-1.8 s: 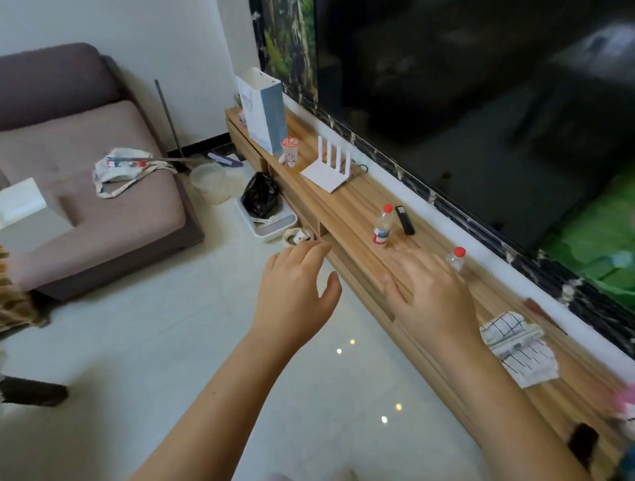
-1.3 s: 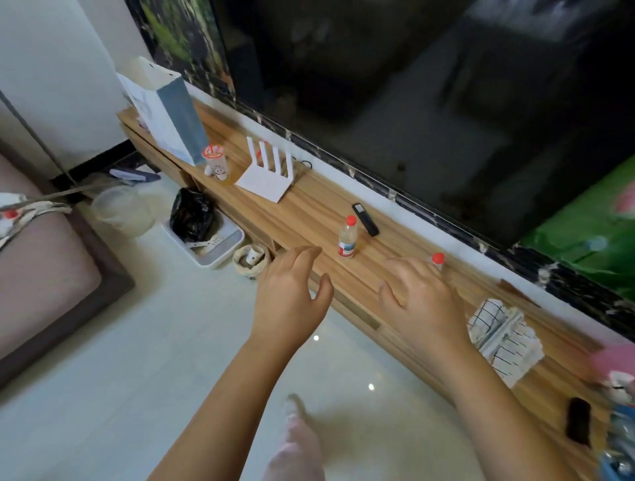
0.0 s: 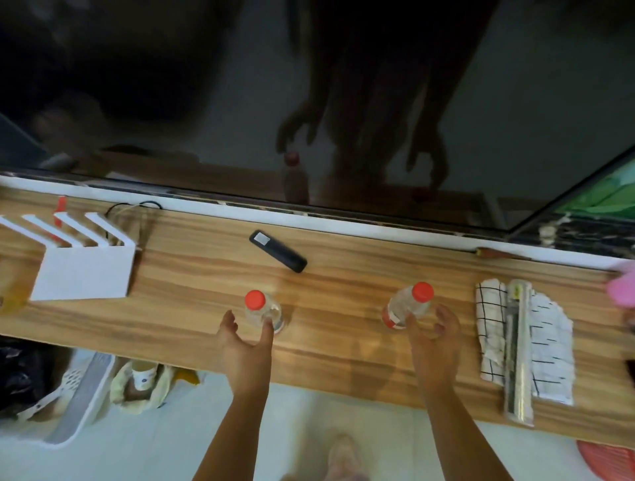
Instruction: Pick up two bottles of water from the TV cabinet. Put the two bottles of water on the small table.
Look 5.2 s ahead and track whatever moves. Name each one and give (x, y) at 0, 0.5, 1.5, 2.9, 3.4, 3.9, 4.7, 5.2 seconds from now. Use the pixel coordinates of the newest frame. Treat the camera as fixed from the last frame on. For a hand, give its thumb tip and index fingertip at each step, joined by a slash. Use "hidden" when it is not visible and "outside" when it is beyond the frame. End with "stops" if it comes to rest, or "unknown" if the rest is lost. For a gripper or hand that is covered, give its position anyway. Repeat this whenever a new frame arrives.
red-capped water bottle with red and blue picture label: (263, 310) (262, 310) (250, 290) hidden hidden hidden hidden hidden
red-capped water bottle with red and white label: (407, 305) (407, 306) (391, 290) hidden hidden hidden hidden hidden
left hand: (268, 318)/(229, 309) (285, 314)/(250, 302) (283, 307)/(232, 266) unknown
right hand: (404, 313)/(433, 303) (388, 309)/(418, 297) (363, 305)/(405, 259) unknown

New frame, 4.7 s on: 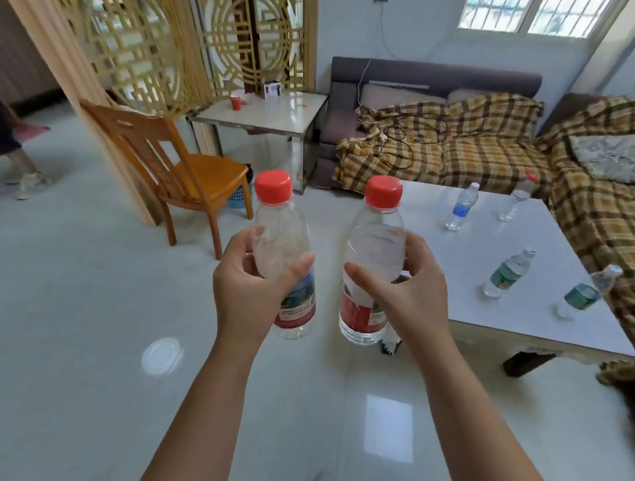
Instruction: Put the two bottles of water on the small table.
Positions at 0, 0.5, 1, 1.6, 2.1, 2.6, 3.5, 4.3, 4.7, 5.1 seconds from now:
red-capped water bottle with red and blue picture label: (284, 256) (263, 155) (243, 97) (261, 69) (264, 58) (263, 49) (269, 72) (275, 88) stops
red-capped water bottle with red and white label: (372, 261) (316, 148) (272, 88) (284, 63) (283, 52) (279, 45) (283, 68) (283, 85) stops
left hand: (310, 252)/(270, 229) (279, 148)/(256, 147) (252, 92)/(237, 91) (270, 68)/(258, 63) (271, 56)/(262, 56) (269, 47)/(261, 47) (273, 74)/(268, 71) (279, 88)/(273, 88) (279, 89)/(272, 87) (274, 83)/(267, 82)
right hand: (346, 266)/(380, 226) (303, 156)/(324, 137) (263, 97)/(282, 86) (278, 71)/(290, 61) (280, 60)/(289, 51) (276, 52)/(284, 46) (280, 75)/(286, 70) (279, 91)/(286, 86) stops

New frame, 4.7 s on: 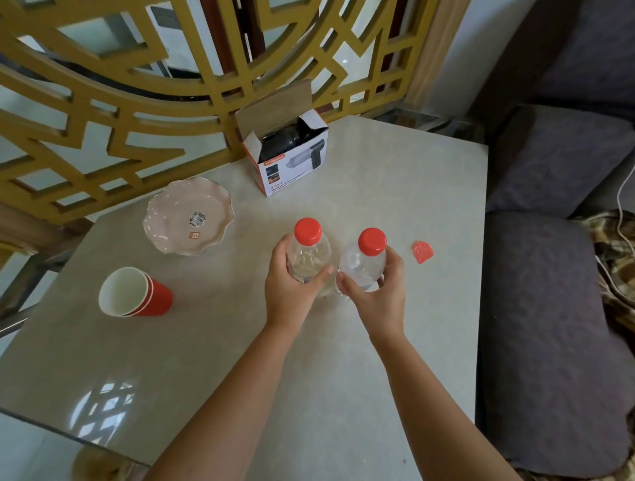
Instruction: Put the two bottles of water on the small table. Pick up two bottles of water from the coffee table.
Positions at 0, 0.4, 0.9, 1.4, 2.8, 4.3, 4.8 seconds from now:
left hand: (337, 268)/(298, 235) (316, 277)/(275, 247) (363, 348)/(347, 298) outside unknown
right hand: (338, 276)/(373, 245) (348, 290)/(387, 252) (426, 349)/(445, 302) outside unknown

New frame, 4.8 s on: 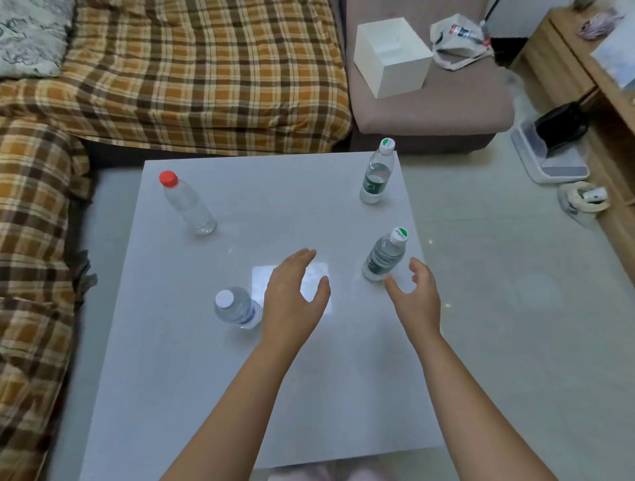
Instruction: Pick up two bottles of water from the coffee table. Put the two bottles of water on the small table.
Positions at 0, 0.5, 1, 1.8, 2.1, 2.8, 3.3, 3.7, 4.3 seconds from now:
green-label water bottle: (384, 255) (384, 255) (383, 258) (291, 287) (279, 294) (280, 283) (270, 285) (257, 313) outside
white-capped water bottle with blue label: (238, 308) (238, 308) (238, 308) (238, 308) (238, 308) (239, 302) (218, 323) (169, 381) outside
left hand: (324, 278)/(316, 251) (341, 257)/(330, 237) (341, 257)/(329, 238) (242, 309)/(209, 296) (246, 316)/(204, 309) (257, 302)/(224, 288) (234, 316)/(198, 312) (183, 371)/(134, 374) outside
right hand: (385, 273)/(410, 255) (374, 255)/(404, 235) (370, 258)/(387, 239) (276, 297)/(286, 267) (265, 306)/(273, 277) (262, 290)/(277, 262) (249, 292)/(266, 263) (235, 335)/(242, 284) outside

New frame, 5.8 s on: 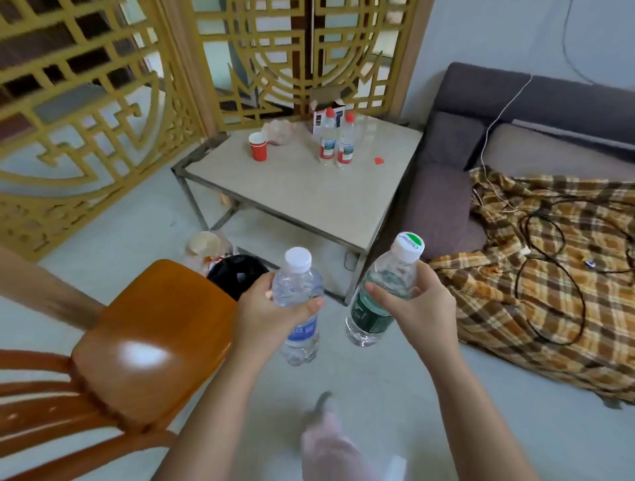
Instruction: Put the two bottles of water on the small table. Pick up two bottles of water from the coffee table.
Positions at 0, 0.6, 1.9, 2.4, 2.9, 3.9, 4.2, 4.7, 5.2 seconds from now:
green-label water bottle: (383, 291) (377, 176) (342, 153) (340, 150) (339, 152) (339, 152) (339, 152) hidden hidden
white-capped water bottle with blue label: (298, 306) (321, 169) (319, 141) (320, 140) (319, 147) (319, 147) (319, 147) hidden hidden
left hand: (323, 302)/(301, 281) (338, 160)/(322, 156) (329, 143)/(318, 132) (329, 140)/(319, 132) (327, 137)/(311, 125) (380, 108)/(387, 106) (429, 136)/(444, 136) (537, 324)/(574, 326) outside
right hand: (369, 287)/(392, 259) (366, 160)/(385, 146) (332, 143)/(344, 139) (330, 143)/(340, 134) (330, 144)/(348, 137) (393, 115)/(411, 115) (447, 150)/(473, 154) (567, 373)/(623, 414) outside

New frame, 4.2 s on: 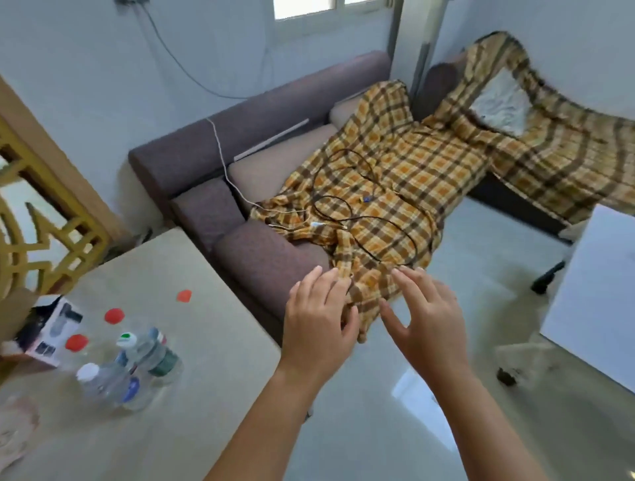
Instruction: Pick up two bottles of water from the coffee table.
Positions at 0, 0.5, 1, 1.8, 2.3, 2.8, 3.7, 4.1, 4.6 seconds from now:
left hand: (352, 305)/(346, 282) outside outside outside outside outside outside outside outside
right hand: (383, 298)/(393, 273) outside outside outside unknown

